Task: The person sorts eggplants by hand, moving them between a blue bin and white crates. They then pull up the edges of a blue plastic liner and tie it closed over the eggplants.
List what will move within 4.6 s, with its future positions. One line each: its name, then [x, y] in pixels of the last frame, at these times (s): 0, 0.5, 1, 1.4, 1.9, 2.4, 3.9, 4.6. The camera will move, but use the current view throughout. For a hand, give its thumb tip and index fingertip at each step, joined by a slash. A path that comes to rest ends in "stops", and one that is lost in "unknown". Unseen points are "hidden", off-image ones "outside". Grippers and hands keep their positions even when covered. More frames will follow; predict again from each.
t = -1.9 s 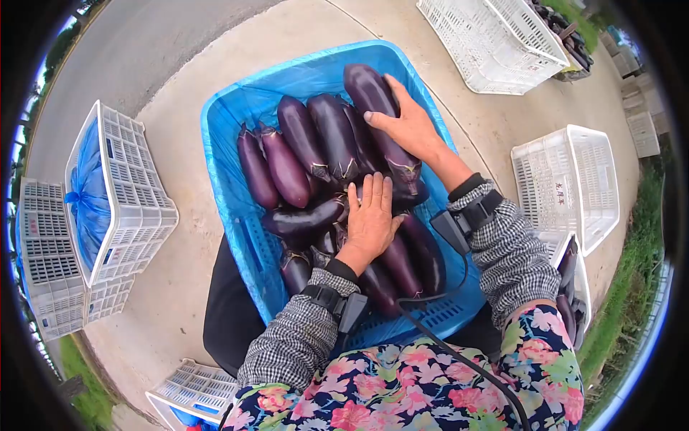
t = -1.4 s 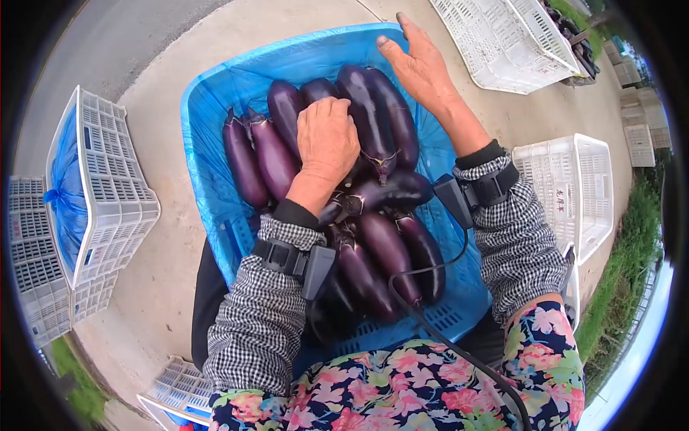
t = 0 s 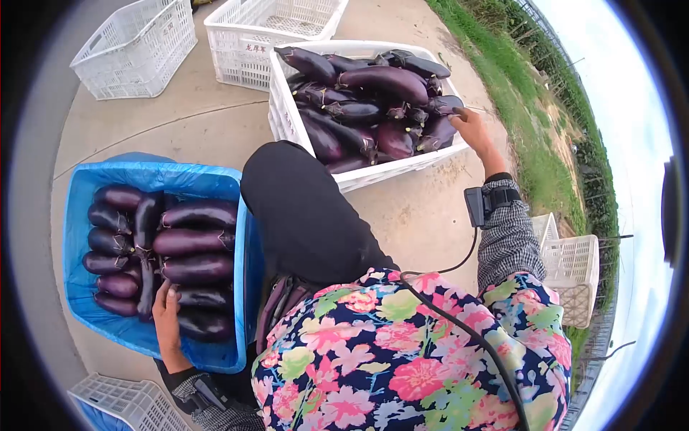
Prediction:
thick glossy dark eggplant: [355, 110] [355, 110] [355, 110] [375, 61] [242, 148] [249, 153] [171, 343] [177, 351]
long dark eggplant: [336, 129] [336, 129] [336, 129] [336, 129] [345, 120] [356, 111] hidden [137, 216]
big long purple eggplant: [385, 82] [377, 76] [410, 68] stops
left hand: [170, 292]/[169, 283] [186, 302]/[183, 297] [197, 252]/[191, 249] [196, 249]/[190, 244] [237, 125]/[251, 137] [229, 121]/[258, 138] [149, 342]/[143, 336] [167, 351]/[149, 361]
right hand: [450, 121]/[453, 113] [398, 89]/[402, 61] [386, 93]/[371, 68] [379, 68]/[377, 60] [328, 100]/[326, 86] [371, 109]/[372, 104] [349, 110]/[330, 90] [121, 226]/[127, 211]

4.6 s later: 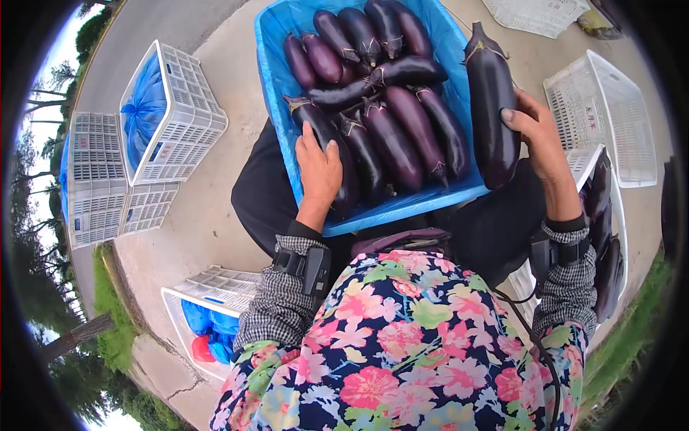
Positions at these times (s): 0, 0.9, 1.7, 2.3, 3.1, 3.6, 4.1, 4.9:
thick glossy dark eggplant: [326, 151] [320, 135] [318, 141] stops
long dark eggplant: [492, 108] [329, 91] [336, 82] stops
big long purple eggplant: [606, 285] [606, 285] [606, 285] [608, 262] [589, 217] stops
short slim purple eggplant: hidden hidden [613, 281] [610, 284] [608, 287] [597, 284] stops
left hand: [333, 146]/[306, 126] [327, 169]/[318, 143] [335, 158]/[326, 136] [338, 151]/[318, 129] [332, 149]/[313, 125] [335, 154]/[316, 129] stops
right hand: [507, 113]/[496, 96] [346, 92]/[325, 73] [463, 110]/[473, 79] [601, 278]/[616, 284] [598, 292]/[610, 290] [596, 331]/[588, 345] [604, 284]/[614, 289] [608, 283]/[621, 290]

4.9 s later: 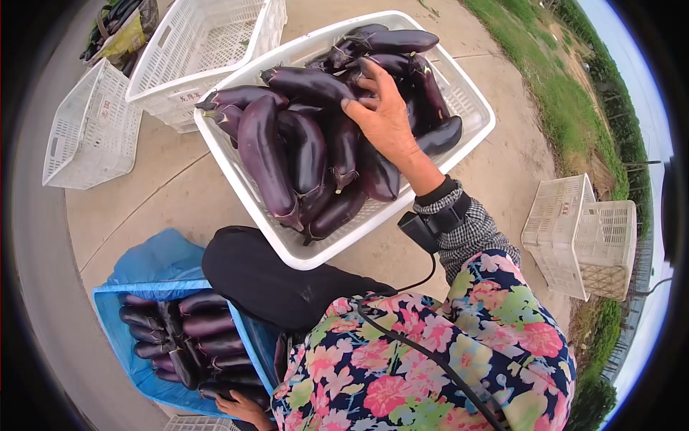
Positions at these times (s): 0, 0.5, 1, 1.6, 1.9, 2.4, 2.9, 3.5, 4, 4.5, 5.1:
plump purple eggplant: [428, 92] [426, 72] [322, 114] [217, 389] [219, 391] [227, 389] [216, 377] [233, 373] stops
long smooth dark eggplant: hidden hidden hidden hidden hidden hidden hidden [427, 96] [421, 120] [197, 323] [190, 360]
left hand: [229, 393]/[214, 397] [229, 394]/[214, 399] [234, 395]/[217, 399] [235, 400]/[218, 407] [234, 400]/[218, 407] [235, 401]/[219, 408] [226, 383]/[217, 376] [237, 377]/[222, 378] [237, 378]/[222, 377] [173, 341]/[183, 299] [160, 364]/[170, 348]
right hand: [347, 106]/[364, 65] [420, 99]/[436, 82] [360, 54]/[314, 72] [242, 385]/[221, 361] [241, 390]/[220, 364] [234, 387]/[218, 369] [244, 386]/[230, 374] [421, 90]/[433, 86] [437, 117]/[424, 109] [254, 284]/[211, 234] [386, 60]/[399, 37]

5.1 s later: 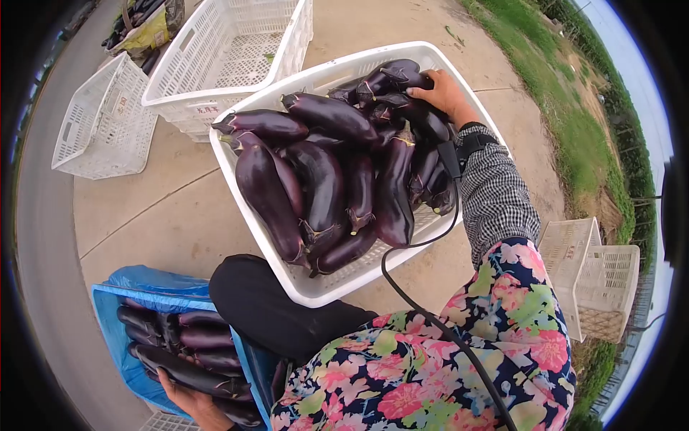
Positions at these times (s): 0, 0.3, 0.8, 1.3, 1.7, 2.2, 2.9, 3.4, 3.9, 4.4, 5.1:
long smooth dark eggplant: [188, 372] [195, 376] [188, 370] [195, 372] [191, 365] [203, 398] outside [211, 406] [195, 384] [196, 403] outside
glossy near-black eggplant: hidden hidden [459, 132] [440, 115] [451, 117] [398, 68] [211, 370] [226, 377] stops
plump reddish-purple eggplant: hidden hidden hidden hidden hidden hidden hidden hidden [470, 166] [324, 152] [200, 356]
long light purple eggplant: [415, 81] [413, 100] [375, 225] [239, 303] stops
left hand: [159, 372]/[170, 358] [167, 376]/[180, 360] [156, 366]/[171, 351] [164, 368]/[178, 358] [159, 360]/[170, 349] [179, 400]/[189, 387] outside [185, 408]/[191, 391] [165, 386]/[178, 371] [170, 408]/[175, 381] outside/[171, 429]
right hand: [409, 97]/[424, 72] [407, 105]/[424, 96] [350, 168]/[355, 140] [439, 125]/[452, 109] [447, 124]/[464, 114] [422, 71]/[402, 62] [212, 380]/[205, 359] [372, 146]/[380, 118] [459, 154]/[477, 143] unknown

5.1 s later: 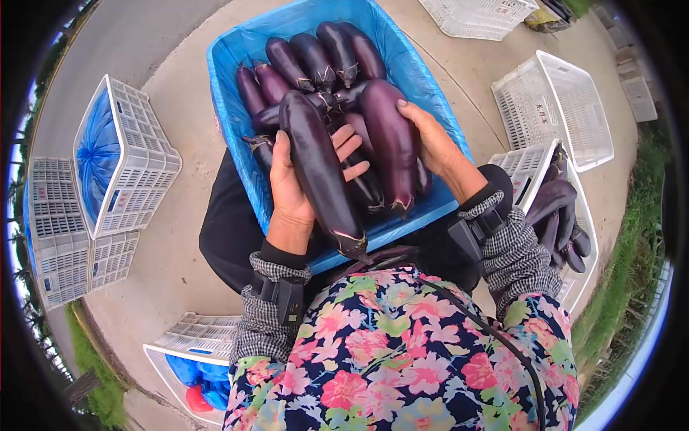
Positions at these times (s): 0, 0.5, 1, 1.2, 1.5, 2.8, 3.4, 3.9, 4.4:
long smooth dark eggplant: [320, 170] [280, 183] [285, 193] [292, 197] [293, 199] [384, 141] [375, 140] [387, 157] [387, 157]
plump reddish-purple eggplant: [390, 142] [421, 126] [414, 127] [420, 131] [426, 149] [411, 138] [410, 148] stops
slender dark eggplant: [533, 242] [533, 242] [533, 242] [533, 242] [533, 242] [533, 242] [533, 242] [536, 300] [551, 213]
left hand: [275, 136]/[333, 124] [236, 161]/[284, 142] [241, 164]/[290, 145] [245, 168]/[294, 148] [247, 172]/[297, 150] [396, 140]/[361, 140] [389, 133]/[343, 130] [381, 140]/[357, 130] [361, 188]/[352, 163]
right hand: [400, 106]/[386, 108] [414, 102]/[407, 96] [408, 148]/[399, 119] [417, 150]/[412, 114] [435, 147]/[426, 121] [447, 171]/[443, 145] [571, 283]/[574, 280] [542, 305]/[538, 309] [560, 254]/[550, 236]

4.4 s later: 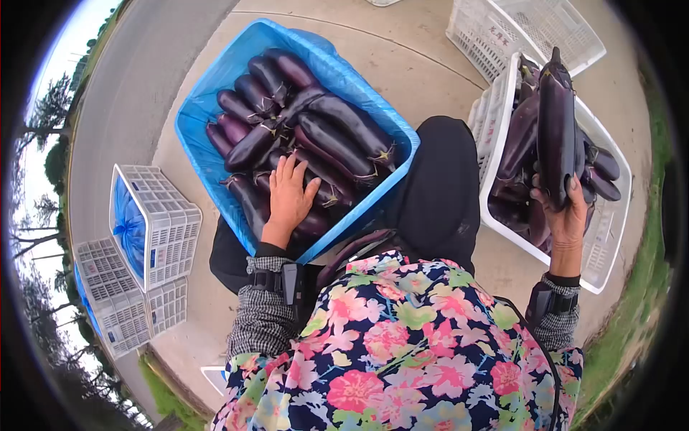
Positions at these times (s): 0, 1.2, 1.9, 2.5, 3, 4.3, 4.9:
slender dark eggplant: [556, 129] [302, 156] [324, 166] hidden hidden hidden hidden
tapered dark purple eggplant: [579, 228] [579, 228] [579, 228] [594, 236] [459, 106] [320, 132] [324, 127]
left hand: [317, 184]/[303, 166] [310, 203]/[300, 181] [305, 192]/[298, 170] [452, 115]/[443, 92] [474, 65]/[483, 82] [314, 91]/[334, 99] [321, 92]/[343, 96]
right hand: [569, 177]/[551, 157] [301, 169]/[283, 147] [594, 160]/[600, 146] [602, 238]/[599, 235] [608, 207]/[612, 206] [566, 248]/[577, 253] [555, 248]/[557, 247]

